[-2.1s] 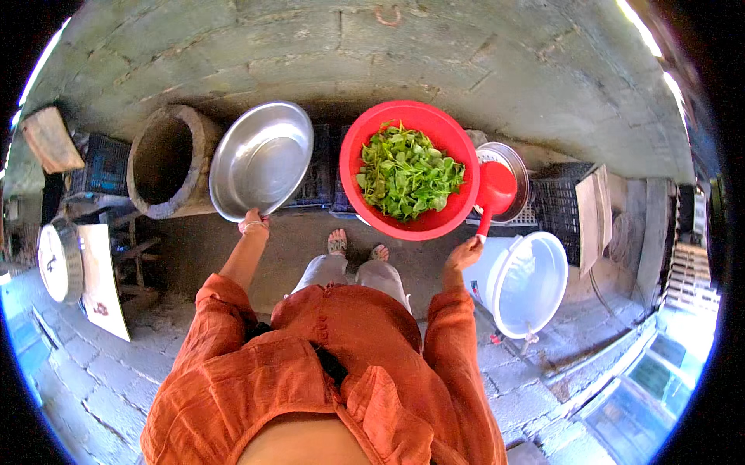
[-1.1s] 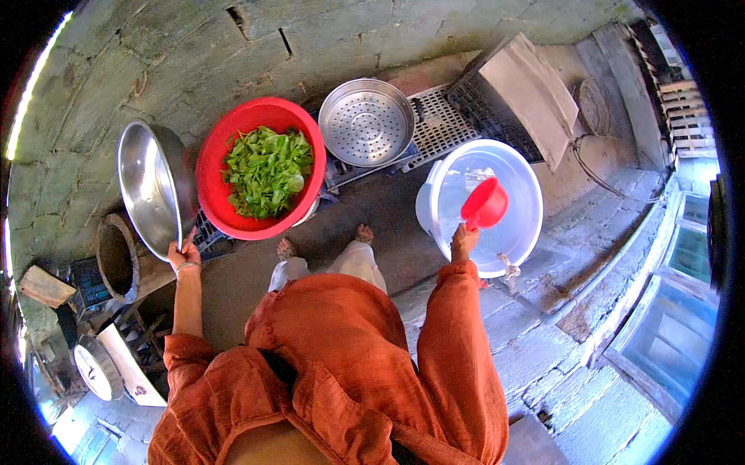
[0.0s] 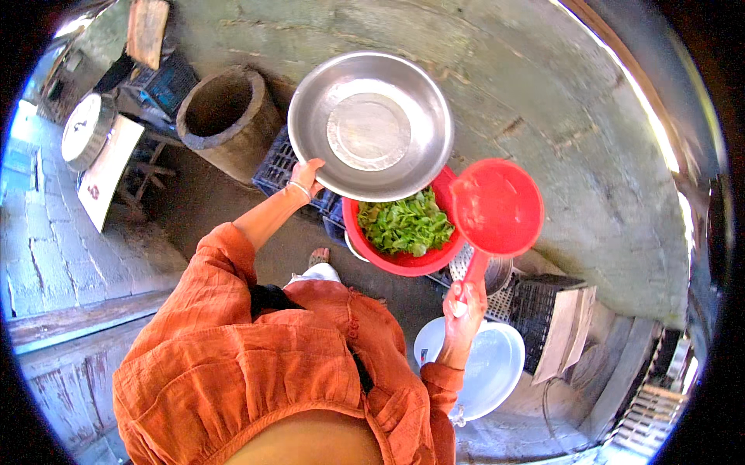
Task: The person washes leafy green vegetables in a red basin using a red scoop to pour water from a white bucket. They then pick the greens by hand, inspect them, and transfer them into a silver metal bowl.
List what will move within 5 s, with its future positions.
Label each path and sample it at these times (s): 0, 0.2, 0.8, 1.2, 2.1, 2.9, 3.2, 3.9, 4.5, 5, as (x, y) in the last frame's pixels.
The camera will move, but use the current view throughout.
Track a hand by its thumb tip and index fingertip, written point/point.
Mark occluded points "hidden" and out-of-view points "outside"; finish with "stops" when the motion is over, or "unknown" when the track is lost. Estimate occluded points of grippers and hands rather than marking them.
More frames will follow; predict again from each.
silver metal bowl: (370, 127) (345, 122) (304, 137) (280, 124) (202, 70) (304, 136) (312, 161) (318, 154) stops
red plastic water scoop: (497, 208) (415, 139) (307, 92) (295, 103) (438, 118) (479, 194) (494, 238) (478, 384) (451, 355) (480, 364)
left hand: (321, 161)/(326, 157) (299, 150)/(303, 149) (267, 166)/(269, 170) (251, 156)/(252, 160) (225, 97)/(246, 84) (271, 167)/(271, 170) (277, 186)/(274, 188) (309, 186)/(308, 153) (357, 260)/(382, 238) (355, 256)/(377, 236)
right hand: (471, 284)/(474, 268) (409, 225)/(419, 205) (316, 152)/(330, 132) (317, 161)/(326, 130) (391, 197)/(423, 180) (420, 244)/(450, 239) (438, 274)/(451, 271) (449, 374)/(452, 377) (440, 355)/(440, 358) (449, 380)/(446, 375)

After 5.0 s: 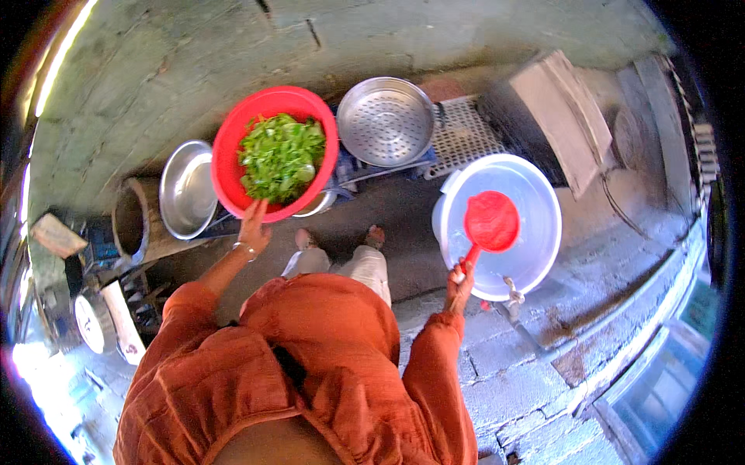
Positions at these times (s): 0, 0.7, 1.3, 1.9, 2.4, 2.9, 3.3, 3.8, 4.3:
red plastic water scoop: (491, 221) (349, 130) (293, 140) (493, 228) (480, 217) (479, 170) (346, 128) (317, 123) (482, 160)
left hand: (267, 230)/(264, 199) (282, 228)/(284, 201) (289, 233)/(285, 202) (280, 239)/(279, 202) (277, 241)/(275, 204) (281, 244)/(277, 203) (285, 240)/(280, 201) (287, 247)/(282, 205) (285, 249)/(278, 206)
right hand: (470, 262)/(466, 258) (372, 200)/(371, 185) (345, 194)/(340, 164) (474, 246)/(480, 245) (471, 247)/(466, 246) (461, 241)/(462, 228) (376, 201)/(379, 174) (352, 193)/(353, 162) (438, 217)/(463, 207)

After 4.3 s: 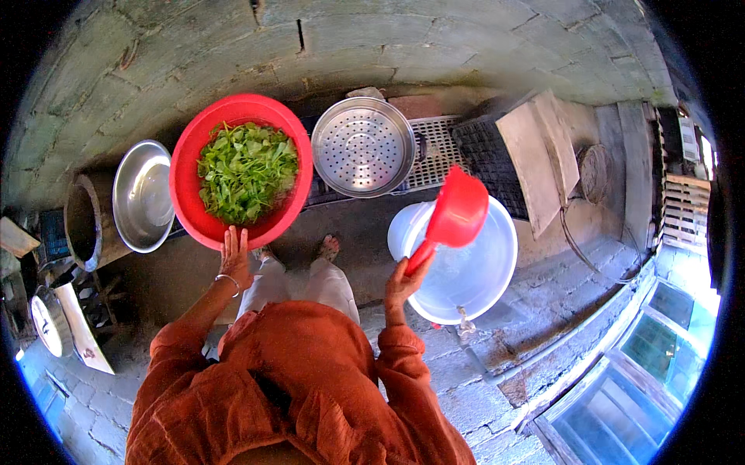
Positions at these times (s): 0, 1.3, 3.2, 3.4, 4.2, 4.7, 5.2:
red plastic water scoop: (459, 209) (459, 242) (437, 256) (426, 244) (472, 241) (350, 183) (264, 180)
right hand: (407, 259)/(433, 252) (428, 295)/(426, 285) (419, 271)/(422, 272) (415, 256)/(415, 258) (438, 289)/(436, 280) (348, 274)/(358, 243) (306, 251)/(306, 223)

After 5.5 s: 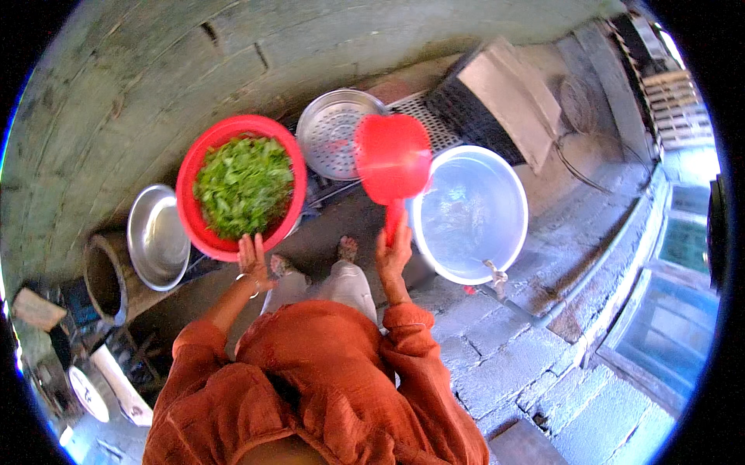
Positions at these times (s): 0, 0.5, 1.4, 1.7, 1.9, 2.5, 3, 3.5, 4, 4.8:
red plastic water scoop: (393, 158) (456, 229) (468, 189) (406, 166) (321, 161) (255, 192) (464, 208) (439, 211) (466, 197) (266, 183)
right hand: (386, 231)/(405, 212) (442, 241)/(448, 236) (448, 247)/(447, 237) (413, 244)/(411, 226) (361, 232)/(360, 206) (326, 234)/(315, 207) (441, 234)/(455, 228) (435, 229)/(432, 231) (455, 245)/(450, 242) (322, 238)/(321, 212)

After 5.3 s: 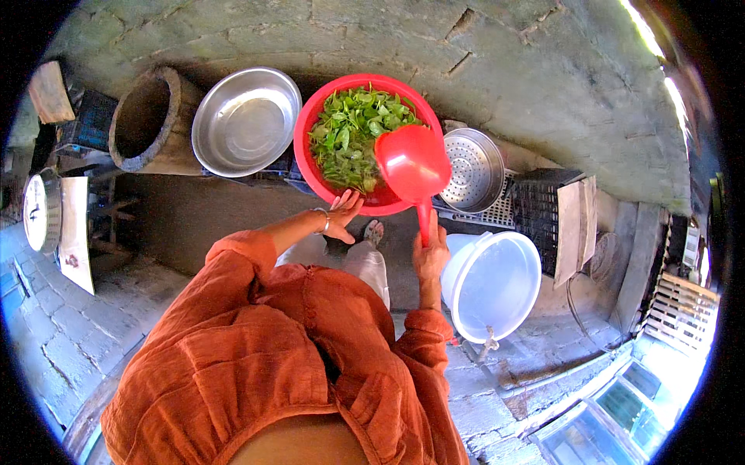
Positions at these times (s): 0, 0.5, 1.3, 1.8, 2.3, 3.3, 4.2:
red plastic water scoop: (413, 164) (472, 172) (445, 159) stops
single green leaf: hidden hidden hidden hidden hidden (338, 115) (361, 128)
left hand: (349, 244)/(360, 199) (350, 241)/(361, 199) (367, 238)/(364, 197) (368, 238)/(366, 199) (369, 237)/(368, 200) (368, 234)/(366, 198) (346, 129)/(349, 130)
right hand: (424, 236)/(438, 211) (457, 214)/(476, 199) (353, 145)/(337, 138) (344, 140)/(339, 136) (331, 120)/(328, 116) (350, 120)/(350, 116) (381, 135)/(378, 124)

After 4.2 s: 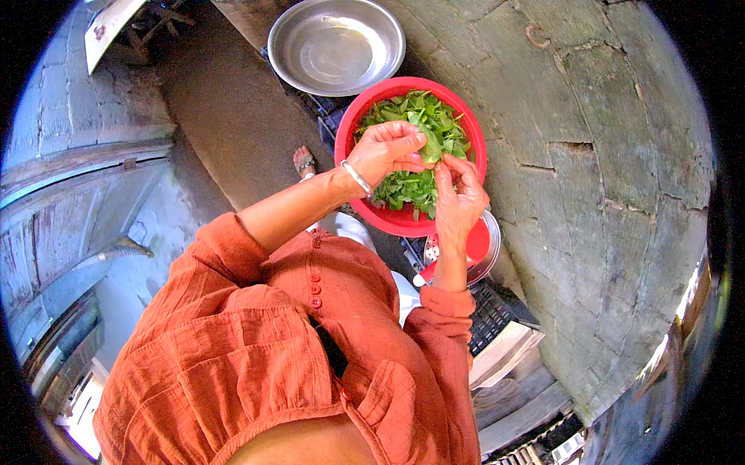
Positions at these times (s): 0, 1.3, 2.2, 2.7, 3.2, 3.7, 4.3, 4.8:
single green leaf: (430, 146) (381, 168) (336, 173) (331, 174) (350, 167) (342, 166) (331, 172) (330, 178)
left hand: (419, 136)/(420, 139) (389, 179)/(389, 168) (342, 181)/(345, 175) (340, 181)/(343, 176) (358, 170)/(362, 168) (352, 169)/(360, 168) (340, 173)/(343, 174) (338, 181)/(342, 183)
right hand: (438, 167)/(445, 158) (421, 179)/(416, 173) (390, 178)/(384, 169) (400, 183)/(400, 174) (377, 169)/(377, 157) (384, 164)/(384, 150) (390, 181)/(388, 161) (388, 173)/(388, 159)

